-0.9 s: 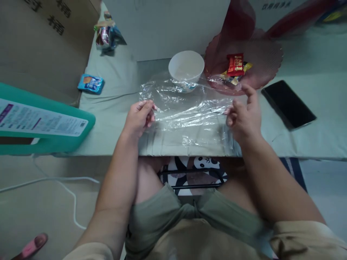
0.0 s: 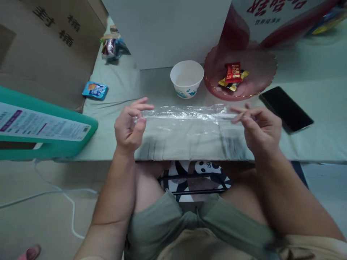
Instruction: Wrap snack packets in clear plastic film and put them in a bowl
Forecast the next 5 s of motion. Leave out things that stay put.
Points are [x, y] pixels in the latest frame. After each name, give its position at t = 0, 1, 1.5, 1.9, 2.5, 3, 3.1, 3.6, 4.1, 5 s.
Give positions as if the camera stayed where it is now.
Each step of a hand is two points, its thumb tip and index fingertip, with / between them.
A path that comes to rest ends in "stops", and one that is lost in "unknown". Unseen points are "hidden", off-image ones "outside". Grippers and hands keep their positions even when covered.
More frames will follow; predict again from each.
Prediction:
clear plastic film: [187, 117] [183, 136] [196, 115] [193, 117] [190, 132] [192, 129] [191, 134] [189, 124] [196, 120] [203, 127]
left hand: [146, 115]/[142, 121] [166, 100]/[168, 103] [193, 125]/[192, 122] [187, 127]/[190, 112] [179, 107]/[186, 125] [187, 116]/[181, 99] [189, 119]/[181, 98] [183, 115]/[178, 101] [190, 119]/[182, 106] [184, 138]/[199, 118]
right hand: [241, 115]/[240, 121] [198, 137]/[195, 142] [201, 124]/[198, 124] [204, 121]/[200, 111] [213, 138]/[207, 144] [202, 129]/[205, 113] [201, 131]/[207, 107] [202, 121]/[202, 122] [199, 125]/[202, 121] [200, 127]/[199, 112]

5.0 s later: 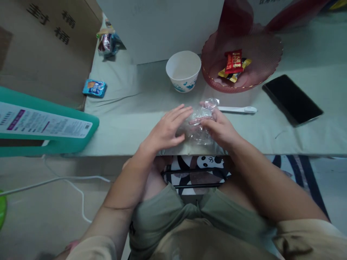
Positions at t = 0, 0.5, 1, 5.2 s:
clear plastic film: [200, 121] [187, 118] [188, 144] hidden
blue snack packets: [95, 88] [95, 88] [95, 88] [137, 101]
left hand: [181, 134]/[195, 113] [174, 124]/[179, 117] [182, 142]/[189, 132] [149, 106]/[148, 88]
right hand: [197, 122]/[196, 106] [204, 116]/[209, 98] [193, 149]/[185, 134] [153, 107]/[152, 92]

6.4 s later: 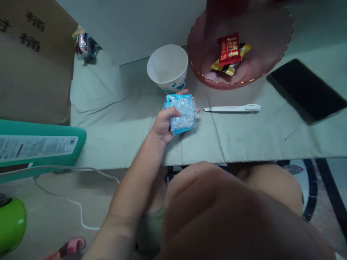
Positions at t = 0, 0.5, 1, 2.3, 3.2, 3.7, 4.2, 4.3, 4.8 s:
blue snack packets: [181, 113] [181, 115] [176, 111] [186, 112] [191, 115] [185, 115] [186, 122] [182, 123] [180, 126]
clear plastic film: [183, 113] [183, 114] [177, 111] [186, 111] [191, 113] [185, 113] [178, 118] [170, 118] [166, 123]
white utility knife: [233, 108] [233, 108] [233, 108] [217, 112] [217, 122] [236, 114] [249, 115] stops
left hand: [182, 113]/[187, 88] [184, 114]/[190, 95] [177, 113]/[185, 101] [189, 121]/[175, 92] [190, 122]/[182, 98] [179, 123]/[175, 108] [168, 110]/[163, 113] [160, 106]/[153, 106] [144, 124]/[141, 111]

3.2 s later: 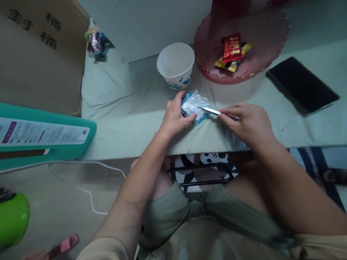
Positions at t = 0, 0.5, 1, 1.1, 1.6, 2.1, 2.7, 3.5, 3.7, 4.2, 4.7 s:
blue snack packets: [195, 108] [190, 109] [191, 114] [187, 115] [186, 118] [187, 118] [188, 116] [189, 117] [189, 117] [185, 120] [181, 121]
clear plastic film: [195, 106] [190, 106] [184, 109] [177, 110] [172, 116] [180, 115] [185, 118] [187, 131] [185, 134] [184, 133] [179, 130]
white utility knife: [220, 113] [237, 107] [251, 107] stops
left hand: [194, 115]/[188, 93] [185, 115]/[181, 102] [175, 102]/[170, 105] [168, 99]/[161, 99] [152, 116]/[149, 104] [157, 102]/[156, 104] [164, 114]/[165, 115] [167, 139]/[167, 139] [166, 119]/[162, 108] [172, 119]/[168, 113] [164, 105]/[163, 110]
right hand: [219, 115]/[216, 114] [238, 111]/[237, 109] [198, 120]/[189, 104] [196, 121]/[185, 103] [200, 118]/[189, 116] [207, 108]/[201, 112] [207, 112]/[205, 92] [203, 134]/[208, 142] [209, 122]/[208, 114] [187, 128]/[179, 112] [184, 128]/[174, 112]

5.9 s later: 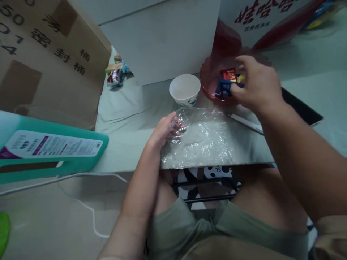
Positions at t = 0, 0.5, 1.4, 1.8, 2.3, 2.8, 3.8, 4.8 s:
clear plastic film: [196, 139] [186, 139] [194, 139] [195, 126] [197, 125] [198, 122] [199, 118] [197, 133]
left hand: [179, 110]/[178, 122] [163, 123]/[162, 124] [172, 123]/[167, 121] [166, 117]/[163, 115] [154, 110]/[159, 126] [161, 125]/[158, 112] [193, 124]/[192, 123] [184, 121]/[182, 128]
right hand: [233, 84]/[231, 63] [201, 139]/[196, 138] [216, 124]/[221, 115] [226, 114]/[229, 113] [246, 108]/[236, 124] [225, 121]/[238, 100] [200, 128]/[199, 128] [205, 127]/[210, 112]

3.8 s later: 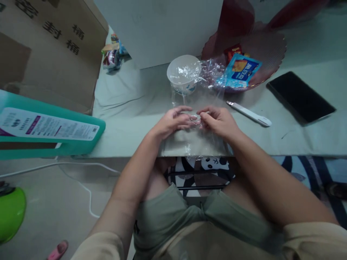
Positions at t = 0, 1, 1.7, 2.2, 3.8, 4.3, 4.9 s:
clear plastic film: [196, 105] [194, 122] [195, 116] [197, 108] hidden hidden hidden
left hand: [189, 111]/[189, 111] [180, 108]/[178, 116] [180, 110]/[177, 109] [164, 102]/[163, 103] [189, 82]/[191, 80] [157, 93]/[159, 101] [127, 112]/[126, 116]
right hand: [196, 115]/[195, 116] [202, 116]/[209, 99] [208, 107]/[208, 105] [203, 115]/[206, 106] [202, 107]/[200, 106] [192, 119]/[190, 119] [94, 50]/[90, 42]

